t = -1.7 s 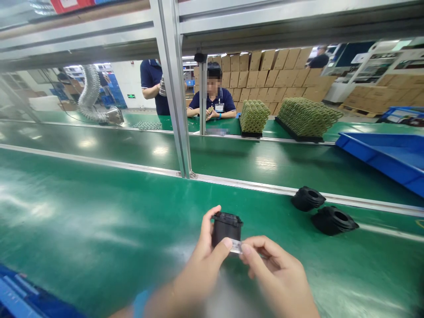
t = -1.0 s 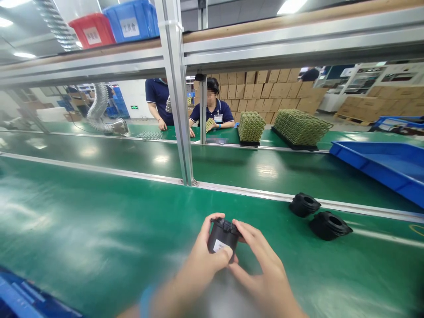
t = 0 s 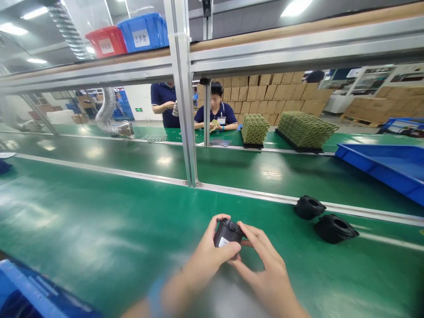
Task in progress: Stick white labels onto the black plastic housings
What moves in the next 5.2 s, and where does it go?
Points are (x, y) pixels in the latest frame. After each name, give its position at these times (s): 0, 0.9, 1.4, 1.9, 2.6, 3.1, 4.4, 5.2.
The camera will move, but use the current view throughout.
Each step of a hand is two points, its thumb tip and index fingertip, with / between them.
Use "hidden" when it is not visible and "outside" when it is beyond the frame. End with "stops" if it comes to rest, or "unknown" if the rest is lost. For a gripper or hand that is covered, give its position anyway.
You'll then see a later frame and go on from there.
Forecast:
black plastic housing: (228, 237) (197, 206) stops
white label sheet: hidden outside (258, 276) (240, 247) (238, 251) (240, 252) (241, 259) (241, 260)
left hand: (242, 248)/(230, 220) (203, 209)/(195, 198) (245, 266)/(241, 228) (242, 250)/(239, 236) (242, 251)/(244, 240) (241, 249)/(240, 249) (242, 247)/(239, 255) (243, 249)/(243, 254)
right hand: (238, 253)/(240, 226) (288, 287)/(285, 280) (273, 267)/(272, 284) (256, 244)/(254, 252) (255, 248)/(254, 253) (256, 248)/(254, 253) (261, 249)/(257, 260) (265, 251)/(264, 258)

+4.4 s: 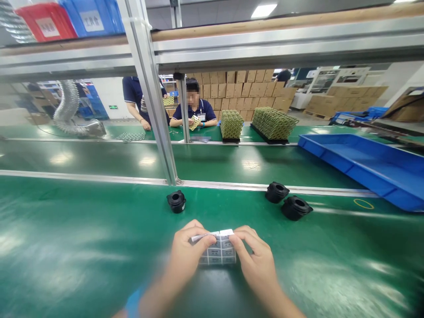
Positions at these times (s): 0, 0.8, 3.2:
right hand: (232, 235)/(230, 246) (235, 236)/(235, 243) (224, 245)/(224, 236)

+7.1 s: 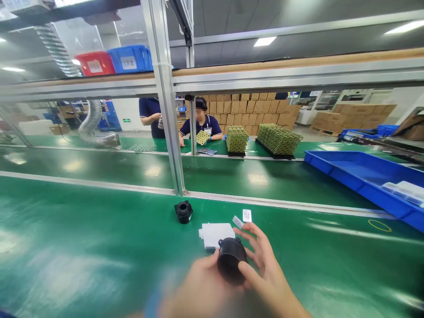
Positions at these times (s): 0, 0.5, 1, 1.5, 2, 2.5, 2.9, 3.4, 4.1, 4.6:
black plastic housing: (232, 259) (243, 264) (237, 254) (226, 248) (223, 247) (222, 247) (223, 252) stops
small white label: (238, 222) (236, 225) (243, 216) (251, 232) (234, 255) (236, 256) (232, 260) stops
small white label: (247, 216) (245, 214) (253, 212) (261, 212) (240, 229) (240, 234) (239, 231) (237, 232) stops
left hand: (229, 251)/(246, 256) (244, 277)/(254, 281) (229, 253)/(237, 252) (221, 245)/(218, 230) (220, 245)/(218, 231) (221, 248)/(216, 230) (223, 250)/(219, 231) stops
right hand: (243, 255)/(248, 225) (245, 275)/(246, 225) (240, 269)/(251, 221) (260, 235)/(263, 221) (241, 248)/(244, 237) (241, 250)/(244, 241) (236, 251)/(242, 238) (234, 252)/(240, 240) stops

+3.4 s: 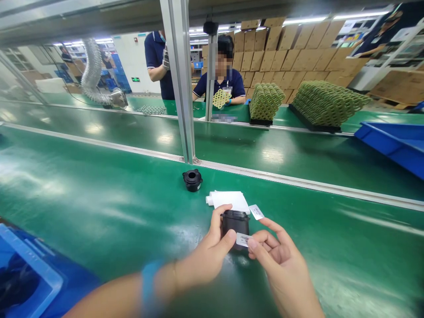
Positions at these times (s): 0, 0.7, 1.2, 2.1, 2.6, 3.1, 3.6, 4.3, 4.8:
small white label: (243, 239) (243, 240) (242, 240) (241, 241) (233, 231) (226, 240) (235, 229) (241, 224) (237, 239)
small white label: (256, 212) (256, 213) (256, 213) (253, 215) (269, 199) (253, 203) (258, 198) (259, 201) (269, 204)
left hand: (234, 229)/(231, 208) (235, 229)/(232, 209) (233, 229)/(232, 208) (238, 231)/(232, 209) (231, 222)/(225, 201) (240, 246)/(230, 209) (229, 218)/(237, 210) (229, 214)/(244, 219) (231, 222)/(237, 200)
right hand: (250, 234)/(258, 220) (250, 234)/(258, 221) (249, 234)/(258, 222) (248, 235)/(255, 224) (257, 233)/(267, 209) (238, 248)/(252, 211) (244, 239)/(256, 207) (251, 237)/(259, 211) (244, 250)/(266, 216)

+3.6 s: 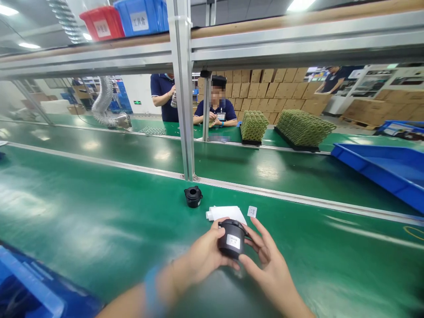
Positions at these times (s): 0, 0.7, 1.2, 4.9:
black plastic housing: (232, 238) (235, 242) (237, 241) (251, 284)
small white label: (233, 241) (238, 236) (235, 250) (247, 282)
small white label: (252, 211) (252, 214) (261, 216) outside
left hand: (227, 229)/(234, 223) (228, 226)/(241, 232) (229, 233)/(234, 213) (260, 264)/(261, 256)
right hand: (242, 250)/(251, 220) (247, 247)/(254, 223) (243, 260)/(259, 227) outside

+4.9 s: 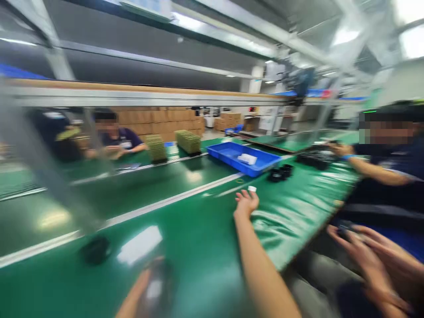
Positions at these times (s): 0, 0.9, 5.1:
black plastic housing: (158, 287) (151, 273) (50, 261)
small white label: (154, 289) (153, 279) (61, 262)
small white label: (252, 189) (211, 186) hidden
left hand: (156, 263)/(169, 254) (141, 259)/(156, 249) (32, 259)/(50, 245)
right hand: (259, 190)/(261, 188) (208, 199)/(212, 190) unknown

